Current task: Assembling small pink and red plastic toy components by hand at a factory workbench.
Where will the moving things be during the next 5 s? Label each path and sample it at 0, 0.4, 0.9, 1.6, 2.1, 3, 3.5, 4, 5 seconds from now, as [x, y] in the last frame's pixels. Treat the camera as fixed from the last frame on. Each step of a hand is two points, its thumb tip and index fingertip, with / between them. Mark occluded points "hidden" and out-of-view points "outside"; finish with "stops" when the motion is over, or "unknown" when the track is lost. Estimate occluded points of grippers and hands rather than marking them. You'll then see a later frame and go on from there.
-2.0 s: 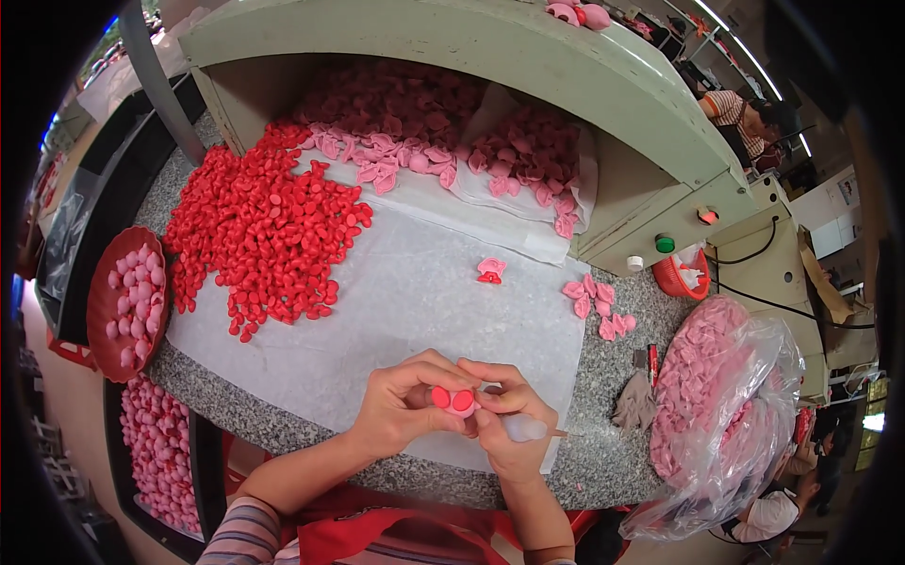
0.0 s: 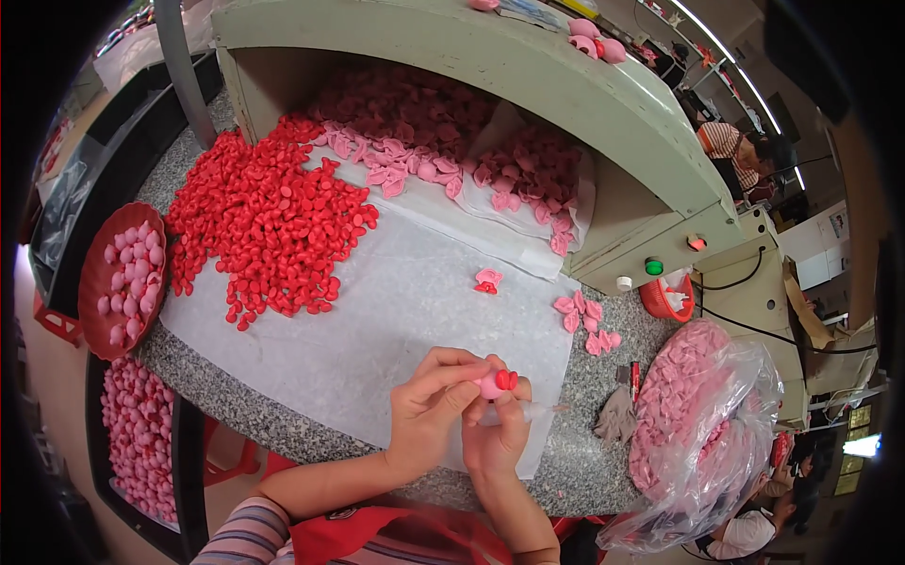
pink toy figure with red feet: [493, 383] [495, 386] [494, 393] [463, 382] [457, 386] [456, 392] [470, 404] [317, 315] hidden
small translucent glue bottle: [530, 411] [537, 406] [533, 405] [513, 431] [508, 434] [504, 416] [523, 409] [489, 389] [499, 387]
pink toy body with red feet: [488, 281] [488, 281] [488, 281] [488, 281] [488, 281] [488, 281] [488, 281] [488, 281] [487, 353]
left hand: [476, 393]/[490, 377] [485, 402]/[493, 370] [481, 408]/[492, 374] [445, 380]/[472, 372] [438, 380]/[464, 371] [469, 410]/[459, 368] [475, 427]/[470, 379] [315, 334]/[305, 300] [453, 348]/[476, 337]
right hand: [502, 392]/[502, 384] [507, 398]/[506, 348] [503, 409]/[493, 364] [460, 405]/[487, 399] [462, 404]/[481, 398] [458, 406]/[472, 377] [493, 403]/[491, 387] [447, 382]/[452, 360] [470, 380]/[491, 339]

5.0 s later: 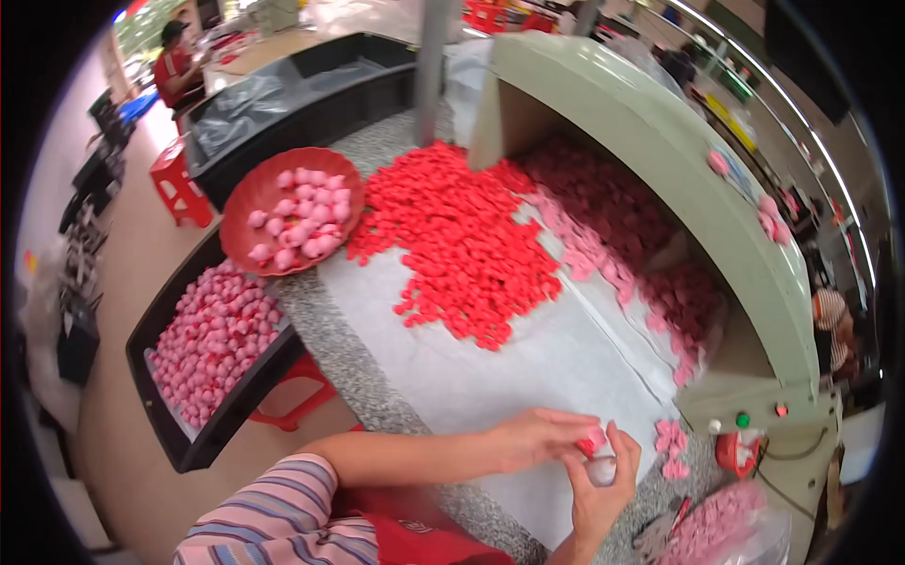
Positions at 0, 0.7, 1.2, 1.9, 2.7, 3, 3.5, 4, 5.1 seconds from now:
small translucent glue bottle: [601, 470] [590, 512] [590, 511] [590, 513] [590, 511] [598, 510] [595, 513] [600, 517] [602, 513]
pink toy body with red feet: [593, 441] [565, 446] [565, 447] [563, 450] [560, 451] [559, 449] [559, 450] [556, 444] [554, 438]
left hand: [581, 426]/[596, 424] [562, 423]/[579, 426] [563, 425]/[580, 427] [562, 429]/[578, 430] [560, 431]/[576, 430] [561, 433]/[577, 428] [560, 434]/[576, 430] [559, 430]/[574, 424] [556, 423]/[572, 418]
right hand: [580, 456]/[613, 430] [576, 502]/[601, 491] [576, 496]/[602, 488] [577, 500]/[601, 492] [582, 499]/[602, 492] [586, 496]/[611, 490] [583, 496]/[606, 491] [586, 503]/[611, 495] [595, 502]/[614, 496]

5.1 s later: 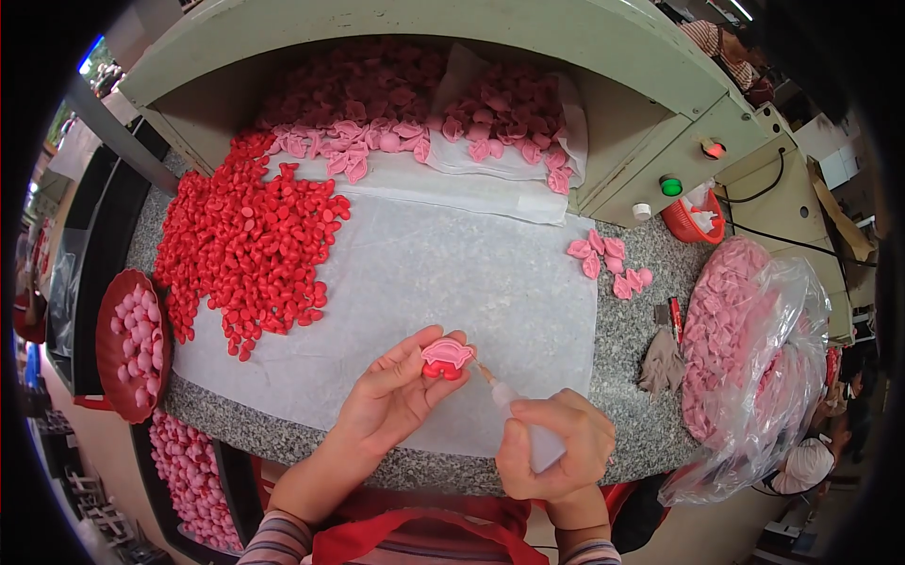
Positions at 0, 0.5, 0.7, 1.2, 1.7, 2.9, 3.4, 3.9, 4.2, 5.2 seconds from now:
small translucent glue bottle: [533, 432] [531, 429] [533, 434] [524, 429] [505, 438] [505, 446] [516, 448] [507, 442] [506, 442] [545, 358]
pink toy body with red feet: [445, 357] [446, 358] [446, 356] [447, 356] [447, 352] [450, 354] [452, 356] [457, 362] [457, 362] [427, 349]
left hand: [417, 350]/[441, 328] [418, 355]/[436, 327] [420, 353]/[438, 325] [418, 353]/[437, 325] [417, 349]/[436, 323] [419, 351]/[441, 327] [421, 351]/[443, 327] [428, 353]/[454, 334] [428, 355]/[453, 335] [399, 341]/[418, 320]
right hand: [518, 420]/[532, 405] [516, 417]/[529, 402] [516, 419]/[529, 405] [511, 418]/[520, 405] [492, 425]/[495, 412] [492, 438]/[496, 424] [504, 440]/[512, 425] [493, 433]/[502, 414] [492, 431]/[499, 415] [536, 369]/[544, 354]

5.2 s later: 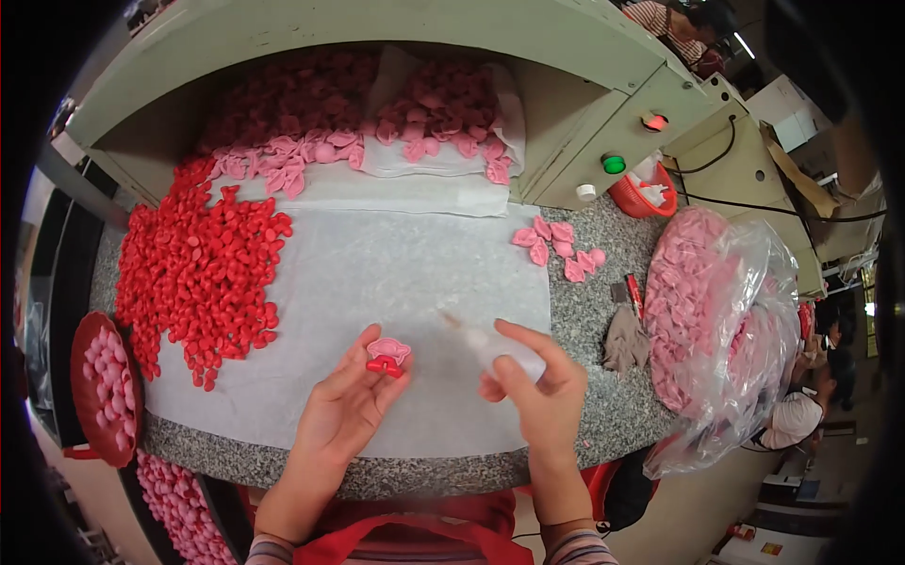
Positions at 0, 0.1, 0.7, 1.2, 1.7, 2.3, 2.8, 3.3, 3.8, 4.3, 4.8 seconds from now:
small translucent glue bottle: [506, 353] [536, 350] [564, 380] [618, 347] [591, 396] [608, 360] [544, 345] [506, 389] [487, 438] [482, 449] [488, 459]
pink toy body with red feet: [387, 356] [397, 354] [416, 365] [417, 371] [434, 375] [419, 364] [401, 380] [402, 398] [422, 409] [424, 419] [429, 426]
pink plastic half shell: [573, 271] [573, 271] [573, 271] [573, 271] [573, 271] [573, 271] [494, 355] [466, 382] [428, 418] [421, 429] [425, 434]
grey-brown wiping cloth: [625, 340] [625, 340] [625, 340] [592, 366] [560, 387] [573, 360] [588, 346] stops
left hand: [358, 351]/[376, 328] [366, 347]/[387, 329] [385, 358]/[407, 341] [390, 364]/[406, 350] [407, 370]/[428, 357] [393, 367]/[401, 337] [364, 378]/[395, 364] [366, 392]/[397, 381] [393, 414]/[411, 387] [403, 433]/[412, 399] [411, 443]/[417, 409]
right hand: [499, 365]/[505, 349] [529, 357]/[542, 335] [533, 375]/[543, 365] [605, 335]/[612, 327] [568, 378]/[574, 379] [593, 344]/[604, 338] [506, 346]/[508, 340] [494, 381]/[476, 376] [437, 433]/[445, 400] [434, 437]/[443, 407] [438, 443]/[450, 417]

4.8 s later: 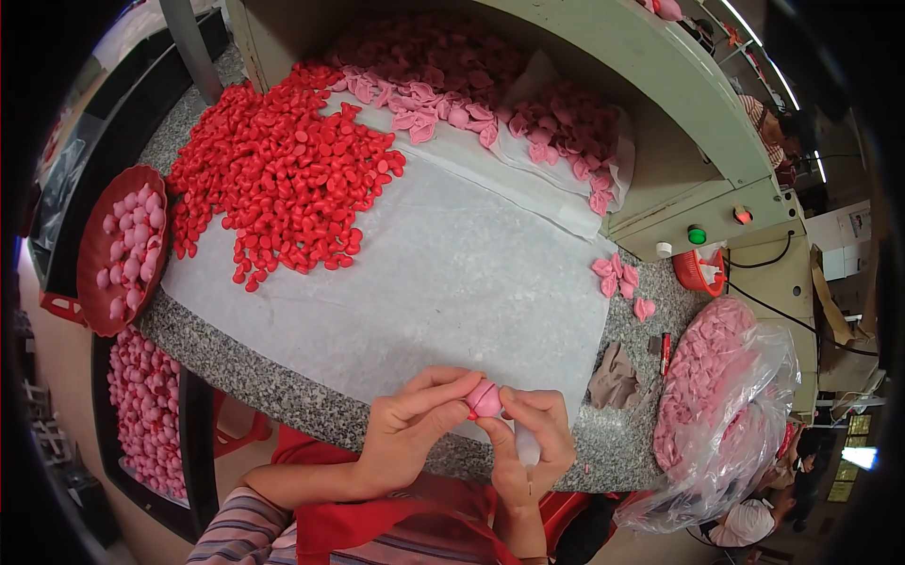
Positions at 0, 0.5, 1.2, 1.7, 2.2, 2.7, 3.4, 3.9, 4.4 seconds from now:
small translucent glue bottle: [526, 444] [518, 463] [498, 488] [505, 472] [525, 440] [513, 425] [494, 440] [476, 449] [495, 438]
pink toy body with red feet: [481, 397] [483, 407] [473, 420] [471, 409] [474, 404] [457, 368] [457, 396] stops
pink plastic half shell: [486, 401] [486, 410] [476, 424] [472, 412] [474, 408] [448, 367] [449, 397] [441, 399] [442, 401]
left hand: [459, 409]/[476, 378] [463, 422]/[480, 386] [467, 445]/[473, 403] [453, 418]/[470, 381] [450, 406]/[474, 376] [442, 372]/[463, 336] [446, 409]/[466, 376] [433, 403]/[453, 373] [440, 411]/[454, 390]
right hand: [480, 417]/[505, 393] [476, 422]/[500, 409] [471, 431]/[488, 429] [459, 426]/[494, 412] [460, 426]/[500, 403] [446, 416]/[481, 376] [455, 413]/[484, 397] [444, 416]/[470, 400] [442, 417]/[478, 401]

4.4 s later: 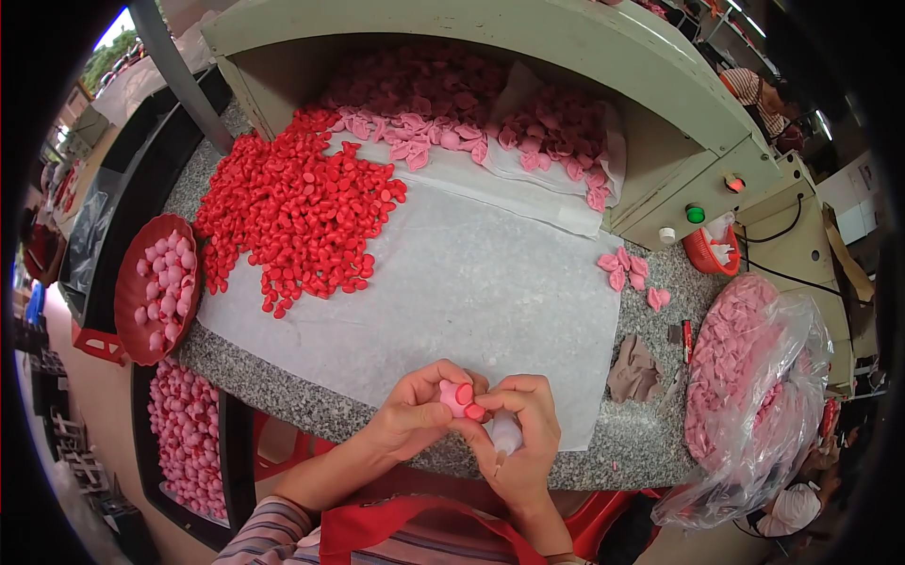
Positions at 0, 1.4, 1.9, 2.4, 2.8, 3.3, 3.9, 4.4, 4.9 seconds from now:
small translucent glue bottle: [505, 434] [496, 453] [504, 447] [503, 438] [507, 433] [531, 418] [523, 426] [511, 435] [513, 435]
pink toy body with red feet: [460, 398] [457, 404] [462, 396] [465, 374] [474, 377] [477, 366] [475, 381] [463, 406] [461, 408]
pink plastic half shell: [451, 401] [448, 407] [453, 398] [461, 382] [471, 384] [479, 372] [477, 387] [469, 408] [468, 410]
left hand: [447, 409]/[462, 390] [434, 405]/[462, 394] [436, 394]/[471, 378] [434, 369]/[478, 365] [448, 376]/[483, 370] [455, 364]/[483, 345] [456, 389]/[485, 361] [466, 430]/[469, 386] [465, 432]/[472, 391]
right hand: [455, 417]/[485, 398] [444, 426]/[486, 416] [457, 420]/[498, 412] [470, 405]/[486, 392] [485, 397]/[494, 392] [499, 395]/[503, 377] [493, 394]/[498, 377] [471, 417]/[477, 402] [476, 422]/[478, 416]

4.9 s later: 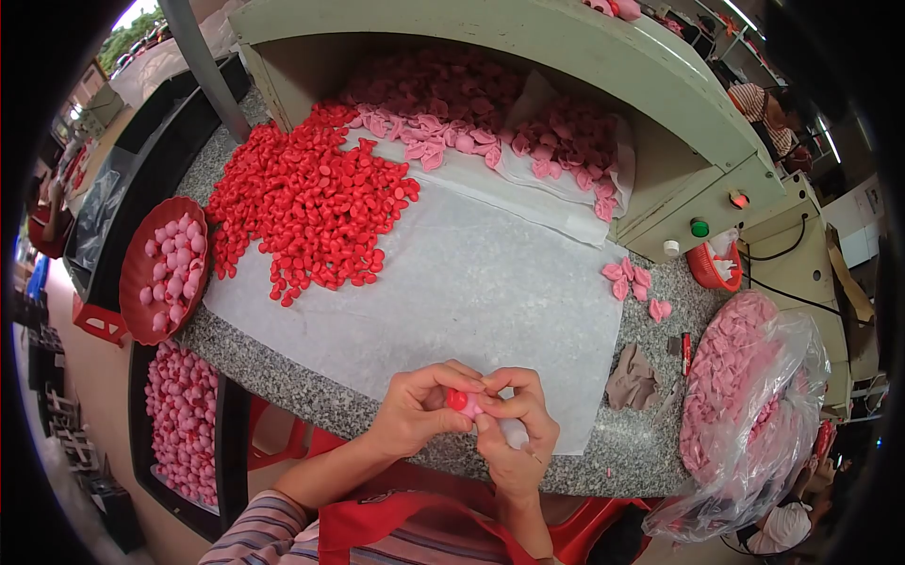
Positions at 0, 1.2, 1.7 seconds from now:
small translucent glue bottle: [513, 432] [536, 452] [561, 448]
pink toy body with red feet: [464, 403] hidden [497, 434]
pink plastic half shell: [471, 405] hidden [494, 438]
grey-brown wiping cloth: [632, 379] [480, 442] [629, 334]
left hand: [467, 427]/[476, 386] [461, 450]/[497, 443] [484, 412]/[523, 420]
right hand: [478, 418]/[480, 411] [490, 454]/[495, 438] [536, 426]/[539, 398]

